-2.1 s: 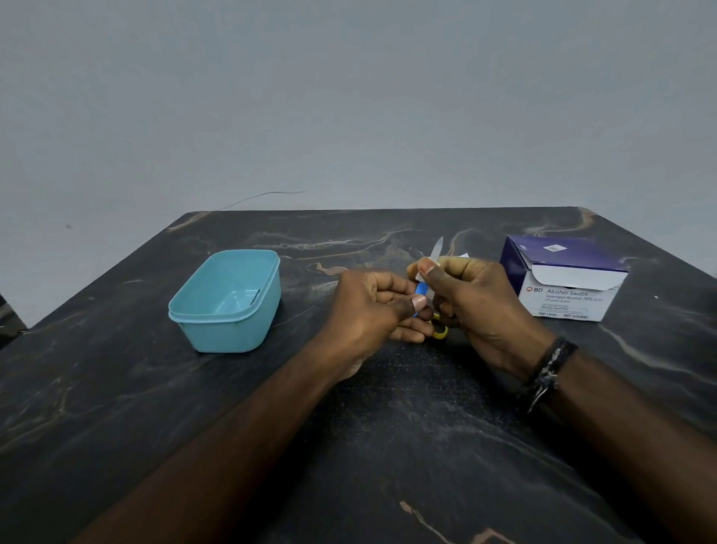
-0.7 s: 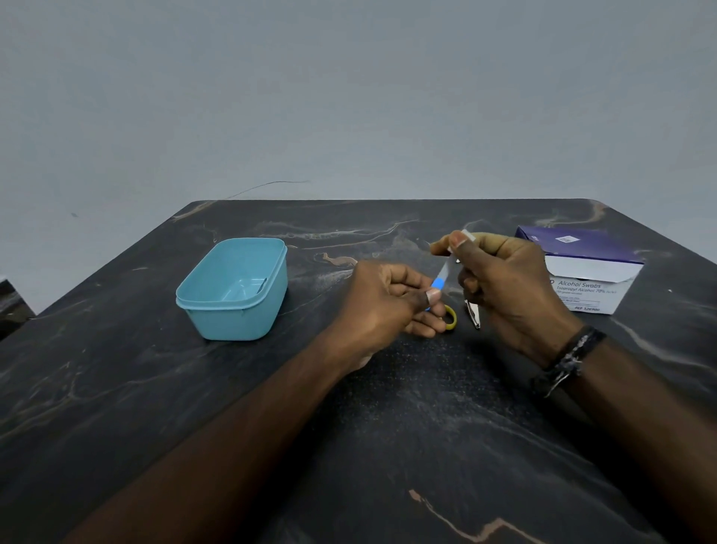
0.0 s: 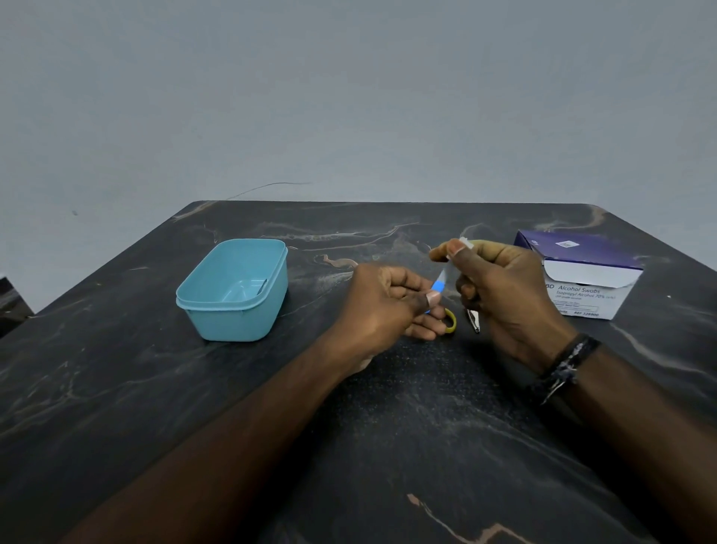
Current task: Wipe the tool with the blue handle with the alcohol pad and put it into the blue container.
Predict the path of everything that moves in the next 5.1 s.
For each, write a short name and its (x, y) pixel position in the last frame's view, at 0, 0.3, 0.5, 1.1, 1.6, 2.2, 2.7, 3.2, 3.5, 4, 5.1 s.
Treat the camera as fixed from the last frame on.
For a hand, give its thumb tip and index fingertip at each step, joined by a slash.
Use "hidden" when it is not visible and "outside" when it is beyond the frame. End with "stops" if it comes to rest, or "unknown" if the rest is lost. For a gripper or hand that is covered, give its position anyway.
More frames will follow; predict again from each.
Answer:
nail file with blue handle: (443, 278) (431, 277) (439, 273) (439, 269) (438, 272) (442, 273) (446, 279) (445, 279) (442, 278) (444, 278) (400, 253)
white alcohol pad: (462, 245) (439, 261) (451, 251) (447, 255) (446, 252) (456, 244) (464, 236) (462, 241) (456, 247) (462, 242) (424, 266)
left hand: (435, 295)/(433, 296) (428, 288)/(428, 293) (434, 289)/(433, 291) (433, 285)/(432, 288) (435, 286)/(434, 289) (437, 290)/(434, 290) (438, 297)/(437, 297) (437, 296)/(435, 295) (433, 294)/(432, 295) (434, 296)/(432, 295) (407, 256)/(413, 246)
right hand: (450, 240)/(434, 256) (429, 262)/(418, 274) (440, 251)/(428, 262) (438, 255)/(425, 268) (438, 245)/(426, 270) (448, 238)/(432, 257) (466, 228)/(457, 239) (463, 229)/(452, 247) (456, 235)/(449, 254) (465, 231)/(454, 253) (422, 259)/(418, 281)

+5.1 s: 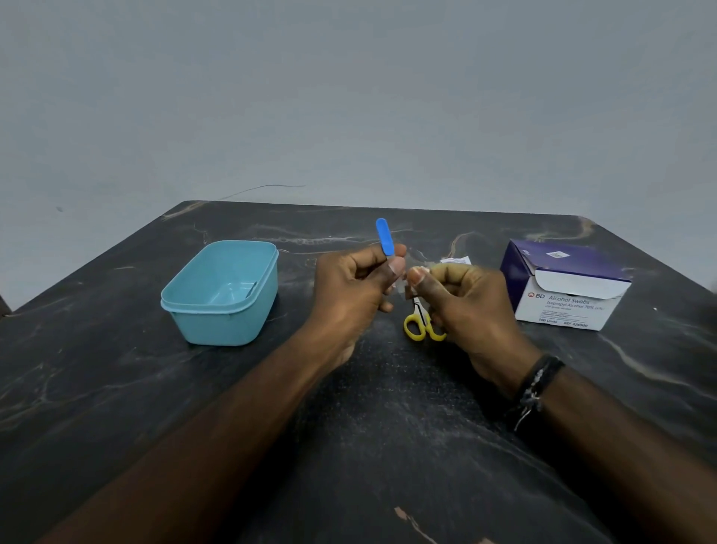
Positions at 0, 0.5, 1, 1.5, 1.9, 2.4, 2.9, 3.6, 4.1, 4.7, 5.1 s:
nail file with blue handle: (392, 259) (415, 273) (421, 285) (422, 289) (423, 288) (424, 287) (427, 293) (425, 291) (425, 284) (421, 283) (426, 293)
white alcohol pad: (417, 273) (430, 264) (429, 267) (425, 272) (424, 270) (426, 267) (444, 253) (444, 252) (432, 260) (425, 266) (444, 252)
left hand: (399, 262)/(405, 252) (423, 275)/(421, 278) (425, 288)/(423, 290) (425, 298)/(424, 289) (422, 296)/(424, 304) (423, 296)/(421, 305) (428, 300)/(424, 310) (430, 296)/(424, 304) (427, 291)/(422, 302) (421, 288)/(420, 304) (428, 300)/(425, 309)
right hand: (415, 266)/(410, 288) (440, 247)/(419, 263) (438, 246)/(414, 264) (425, 258)/(420, 280) (417, 270)/(416, 282) (417, 266)/(419, 284) (431, 251)/(432, 271) (432, 250)/(430, 271) (425, 258)/(423, 279) (418, 266)/(417, 288) (432, 251)/(430, 272)

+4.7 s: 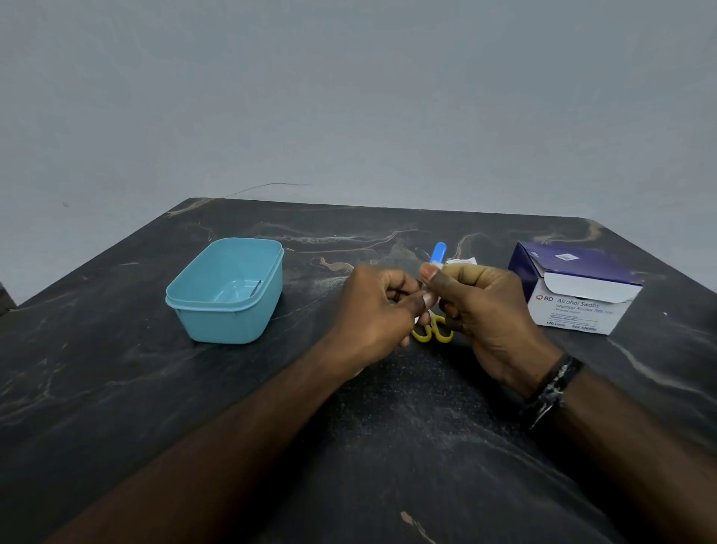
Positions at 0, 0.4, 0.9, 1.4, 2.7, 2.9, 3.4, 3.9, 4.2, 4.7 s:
nail file with blue handle: (428, 284) (433, 293) (434, 292) (430, 284) (429, 290) (418, 278) (424, 286) (423, 280) (427, 284) (360, 198)
white alcohol pad: (432, 267) (453, 253) (455, 251) (435, 266) (459, 248) (456, 253) (439, 260) (425, 274) (446, 253) (466, 246)
left hand: (428, 289)/(427, 305) (435, 301)/(431, 310) (436, 300)/(432, 309) (430, 294)/(429, 304) (429, 293)/(428, 299) (418, 281)/(419, 288) (422, 287)/(413, 313) (421, 286)/(408, 311) (424, 287)/(413, 313) (364, 193)/(357, 199)
right hand: (425, 267)/(424, 289) (440, 252)/(438, 272) (442, 250)/(440, 270) (427, 265)/(423, 287) (452, 245)/(447, 258) (449, 250)/(444, 264) (435, 258)/(431, 267) (423, 272)/(417, 281) (446, 251)/(442, 258) (468, 236)/(468, 241)

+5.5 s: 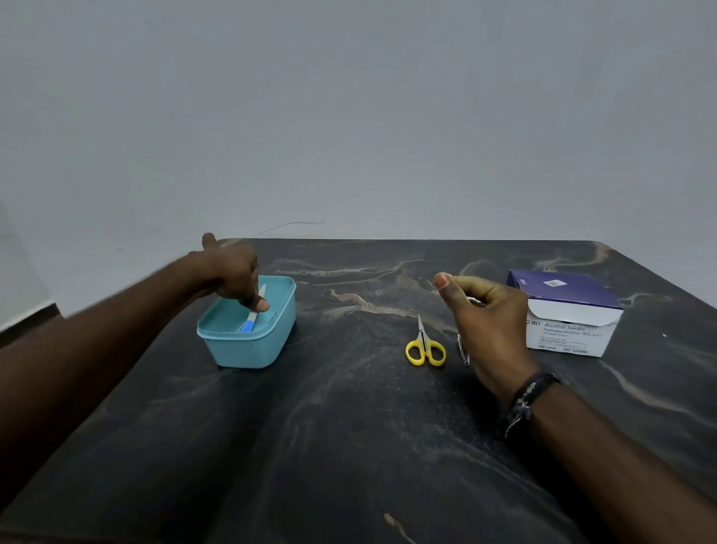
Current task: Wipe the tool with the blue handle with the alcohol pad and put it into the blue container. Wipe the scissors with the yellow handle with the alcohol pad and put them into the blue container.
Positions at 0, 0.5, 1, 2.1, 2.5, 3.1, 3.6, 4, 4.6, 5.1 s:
white alcohol pad: (438, 280) (443, 279) (458, 275) (414, 305) (407, 311) (406, 307) (425, 291) (419, 297) stops
scissors with yellow handles: (423, 343) (423, 343) (423, 343) (408, 285) (389, 283) (366, 286) (401, 304) (403, 309) (409, 314) (406, 315)
left hand: (270, 309)/(241, 294) (264, 271)/(268, 257) (412, 340)/(396, 348) (389, 294)/(389, 287) (353, 276)/(353, 267) (370, 283)/(369, 273) (402, 303)/(401, 286) (408, 307)/(405, 289) (415, 320)/(411, 287) (413, 319)/(407, 292)
right hand: (442, 272)/(440, 280) (448, 269)/(445, 277) (464, 266)/(454, 273) (416, 293)/(407, 309) (407, 298)/(401, 320) (411, 297)/(398, 307) (429, 286)/(420, 289) (420, 291)/(409, 297) (421, 293)/(415, 306) (419, 294)/(413, 309)

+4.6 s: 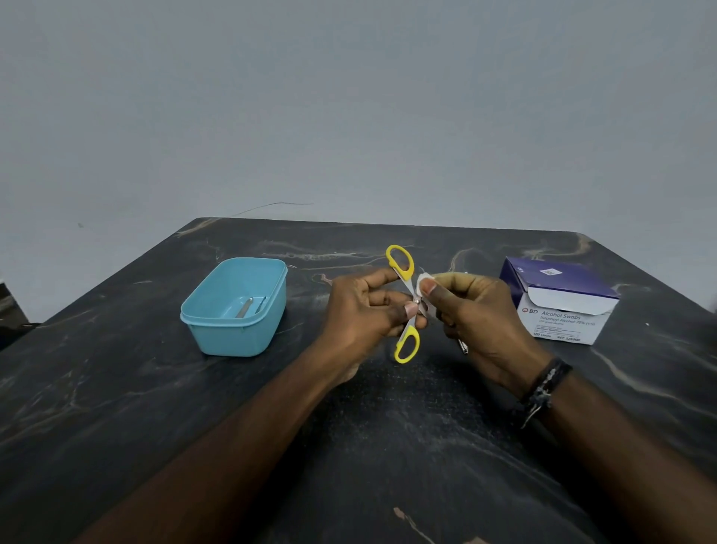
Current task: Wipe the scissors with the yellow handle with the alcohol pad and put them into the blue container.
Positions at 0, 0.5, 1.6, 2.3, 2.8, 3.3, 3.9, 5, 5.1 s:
white alcohol pad: (425, 284) (422, 286) (426, 283) (430, 281) (432, 282) (432, 283) (417, 296) (409, 316) (409, 315)
scissors with yellow handles: (413, 301) (411, 301) (408, 295) (415, 301) (416, 302) (416, 303) (398, 287) (402, 300) (402, 300)
left hand: (417, 307)/(414, 273) (415, 306)/(410, 278) (411, 297)/(401, 270) (418, 304)/(411, 279) (417, 305)/(411, 279) (419, 307)/(412, 282) (400, 293)/(394, 267) (402, 310)/(404, 287) (401, 310)/(405, 288)
right hand: (423, 279)/(416, 293) (421, 281)/(416, 296) (427, 277)/(416, 286) (429, 274)/(422, 291) (429, 274)/(422, 292) (429, 273)/(423, 293) (416, 292)/(410, 305) (405, 307)/(397, 324) (404, 307)/(398, 326)

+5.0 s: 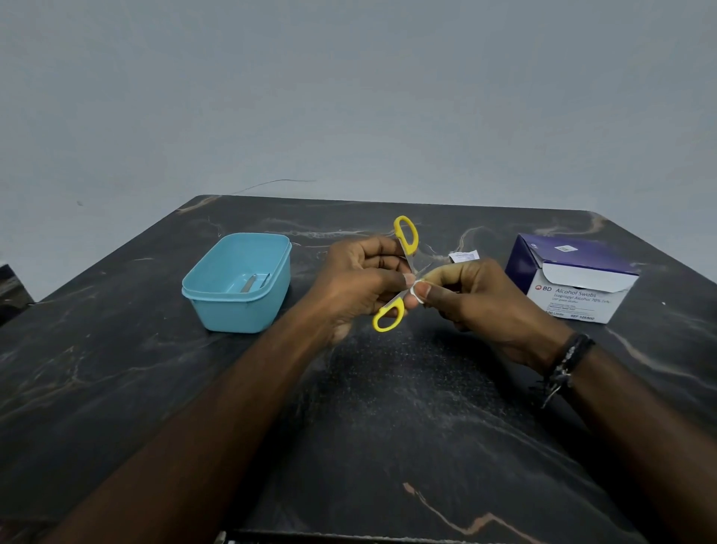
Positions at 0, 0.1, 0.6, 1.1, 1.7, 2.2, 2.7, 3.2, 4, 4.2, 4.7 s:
white alcohol pad: (418, 292) (418, 291) (419, 291) (420, 289) (419, 291) (418, 292) (444, 257) (435, 265) (460, 248) (466, 251) (431, 269)
scissors with yellow handles: (410, 276) (410, 276) (408, 272) (409, 275) (409, 276) (409, 278) (396, 266) (416, 280) (414, 277) (405, 270) (417, 283)
left hand: (410, 286)/(413, 262) (410, 286)/(413, 263) (404, 281)/(411, 257) (405, 283)/(412, 261) (408, 281)/(413, 264) (408, 283)/(411, 265) (397, 269)/(391, 246) (416, 282)/(409, 250) (411, 281)/(408, 252) (404, 274)/(402, 249) (412, 286)/(411, 259)
right hand: (413, 282)/(405, 300) (413, 283)/(406, 302) (414, 285)/(405, 300) (416, 286)/(410, 301) (417, 285)/(413, 301) (416, 285)/(409, 300) (446, 252)/(441, 263) (438, 256)/(428, 262) (468, 241)/(458, 240) (474, 243)/(467, 243) (434, 263)/(429, 267)

